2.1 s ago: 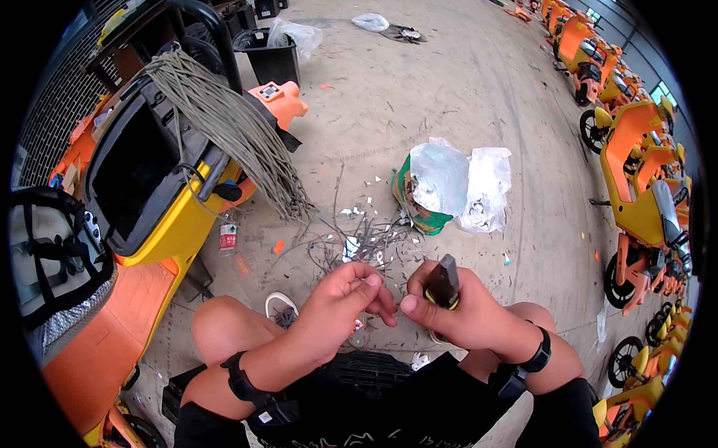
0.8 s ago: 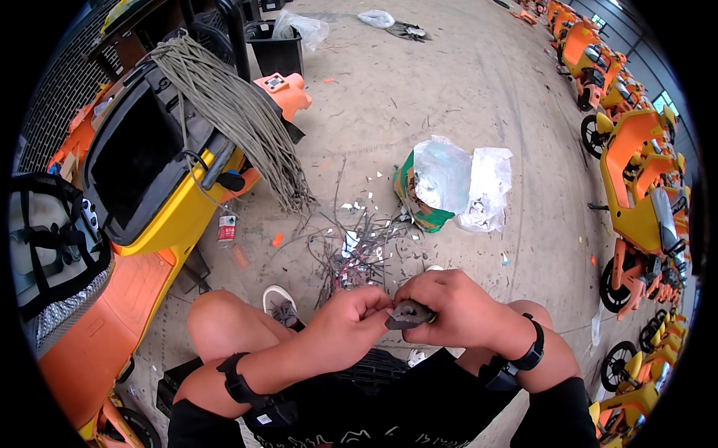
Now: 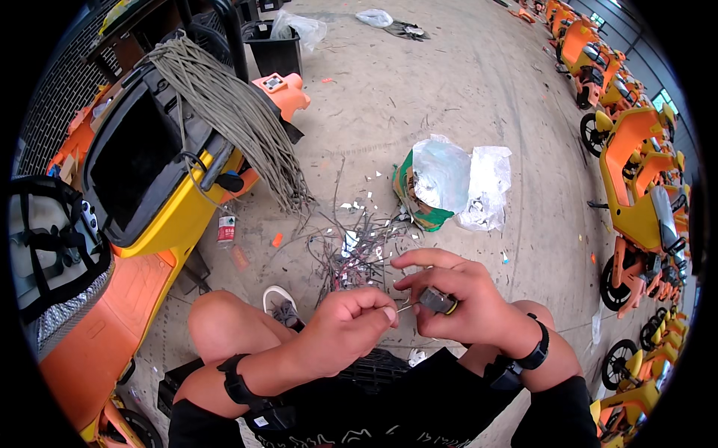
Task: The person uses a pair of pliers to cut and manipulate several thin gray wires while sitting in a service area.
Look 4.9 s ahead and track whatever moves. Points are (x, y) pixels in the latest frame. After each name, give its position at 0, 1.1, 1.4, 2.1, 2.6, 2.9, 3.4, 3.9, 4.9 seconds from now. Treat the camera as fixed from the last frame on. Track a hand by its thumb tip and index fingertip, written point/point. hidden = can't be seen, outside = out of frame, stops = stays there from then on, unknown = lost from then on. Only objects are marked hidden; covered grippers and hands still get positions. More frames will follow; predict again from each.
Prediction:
pliers with green and yellow handles: (439, 301) (523, 233) (472, 269) (453, 266) (448, 284) (461, 281) (473, 241) (443, 248) (426, 234)
thin gray wires: (402, 309) (356, 304) (372, 282) (386, 291) (391, 298) (391, 301) (329, 256) (358, 230) (377, 232)
left hand: (391, 312)/(395, 320) (351, 293)/(358, 301) (361, 279)/(366, 289) (376, 295)/(381, 301) (370, 302)/(372, 310) (357, 304)/(358, 313) (317, 246)/(323, 255) (327, 214)/(339, 219) (369, 241)/(371, 252)
right hand: (419, 318)/(409, 290) (495, 232)/(496, 231) (435, 281)/(435, 267) (419, 281)/(423, 279) (434, 304)/(432, 296) (444, 299)/(445, 289) (449, 250)/(454, 255) (417, 246)/(407, 243) (434, 242)/(427, 219)

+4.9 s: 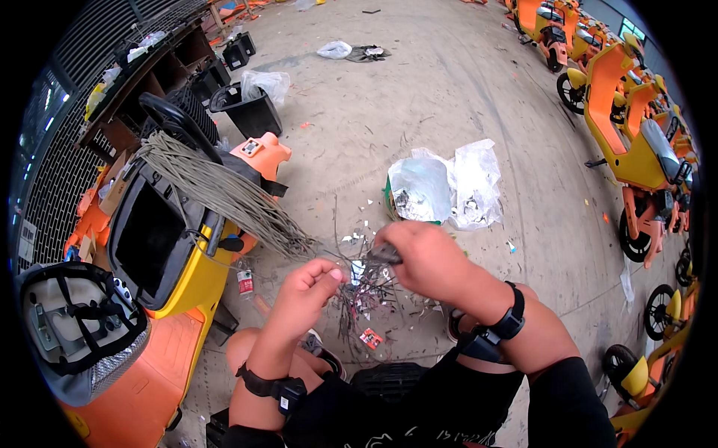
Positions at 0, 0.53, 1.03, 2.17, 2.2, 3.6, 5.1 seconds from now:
pliers with green and yellow handles: (388, 254) (439, 241) (434, 248) (399, 288) (401, 284) (433, 272) (418, 300)
thin gray wires: (346, 262) (357, 249) (344, 268) (351, 267) (350, 266) (364, 278) (357, 302)
left hand: (340, 271)/(346, 279) (324, 271)/(330, 279) (333, 271)/(340, 276) (340, 261)/(348, 257) (337, 261)/(346, 258) (355, 297)/(355, 294) (339, 299)/(340, 293)
right hand: (399, 259)/(386, 242) (415, 210)/(412, 223) (413, 211)/(412, 231) (365, 268)/(360, 273) (367, 268)/(360, 270) (399, 260)/(393, 256) (413, 318)/(381, 310)

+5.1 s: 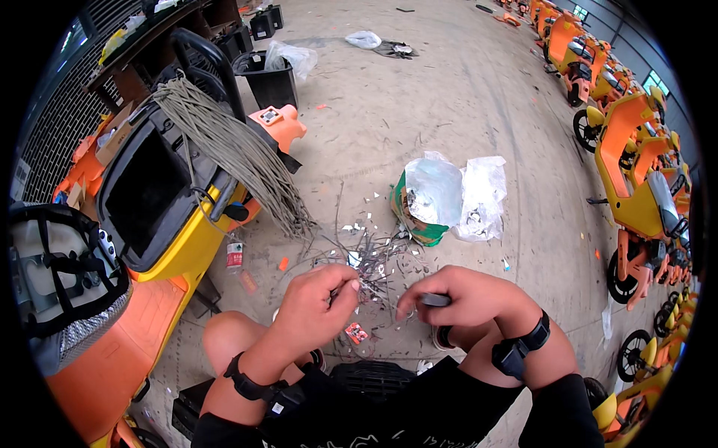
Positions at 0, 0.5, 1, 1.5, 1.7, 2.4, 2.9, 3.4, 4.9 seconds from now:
pliers with green and yellow handles: (435, 300) (432, 310) (439, 308) (450, 315) (443, 289) (453, 288) (450, 281) (450, 293) (409, 294)
thin gray wires: (372, 293) (377, 296) (383, 298) (378, 301) (389, 297) (387, 297) (386, 293) (386, 300) (383, 284)
left hand: (355, 288)/(355, 282) (362, 294)/(362, 288) (368, 290)/(368, 289) (369, 293)/(371, 290) (380, 307)/(383, 302) (378, 308)/(381, 303) (375, 308)/(376, 306) (365, 294)/(364, 293) (374, 288)/(373, 284)
right hand: (427, 318)/(396, 306) (432, 325)/(393, 310) (436, 326)/(393, 308) (441, 337)/(391, 323) (439, 310)/(398, 281) (436, 313)/(394, 279) (434, 305)/(396, 266) (439, 319)/(411, 315) (414, 298)/(396, 274)

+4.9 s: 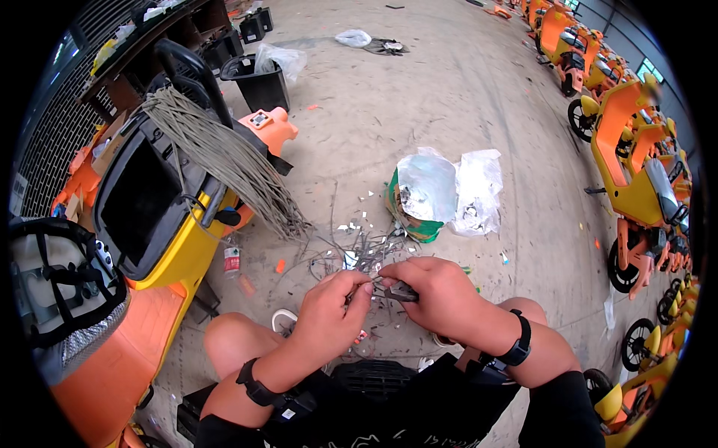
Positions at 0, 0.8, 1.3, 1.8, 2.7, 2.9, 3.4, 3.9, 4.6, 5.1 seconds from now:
pliers with green and yellow handles: (402, 293) (427, 295) (420, 304) (411, 312) (431, 271) (422, 290) (416, 292) (429, 306) (429, 274) (425, 283)
thin gray wires: (375, 283) (373, 277) (377, 277) (372, 278) (374, 280) (377, 285) (378, 294) (387, 294) (378, 278) (378, 282)
left hand: (366, 288)/(364, 284) (357, 271)/(365, 273) (366, 275)/(376, 275) (368, 276)/(375, 281) (365, 282)/(370, 292) (366, 286)/(374, 294) (377, 294)/(388, 302) (378, 302)/(374, 295) (365, 283)/(370, 297) (369, 283)/(374, 298)
right hand: (407, 297)/(387, 274) (398, 268)/(389, 284) (391, 278)/(381, 291) (377, 288)/(371, 300) (394, 286)/(395, 260) (389, 308)/(383, 265) (394, 295)/(390, 288) (398, 287)/(399, 299) (399, 281)/(395, 264) (391, 293)/(388, 282)

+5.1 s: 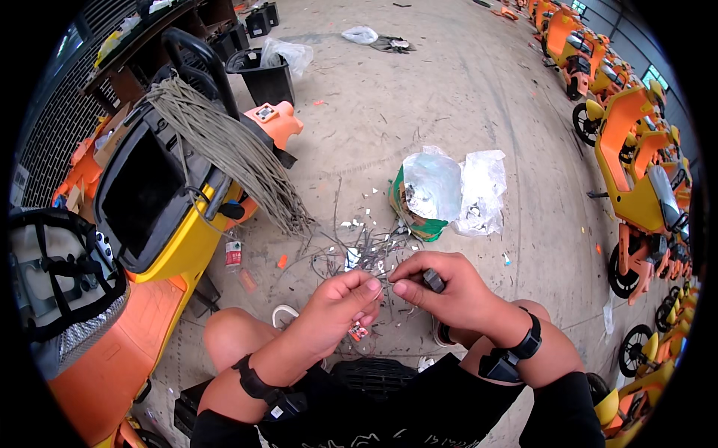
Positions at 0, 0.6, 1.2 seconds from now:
right hand: (398, 291)/(395, 280) (394, 297)/(392, 281) (390, 309)/(389, 279)

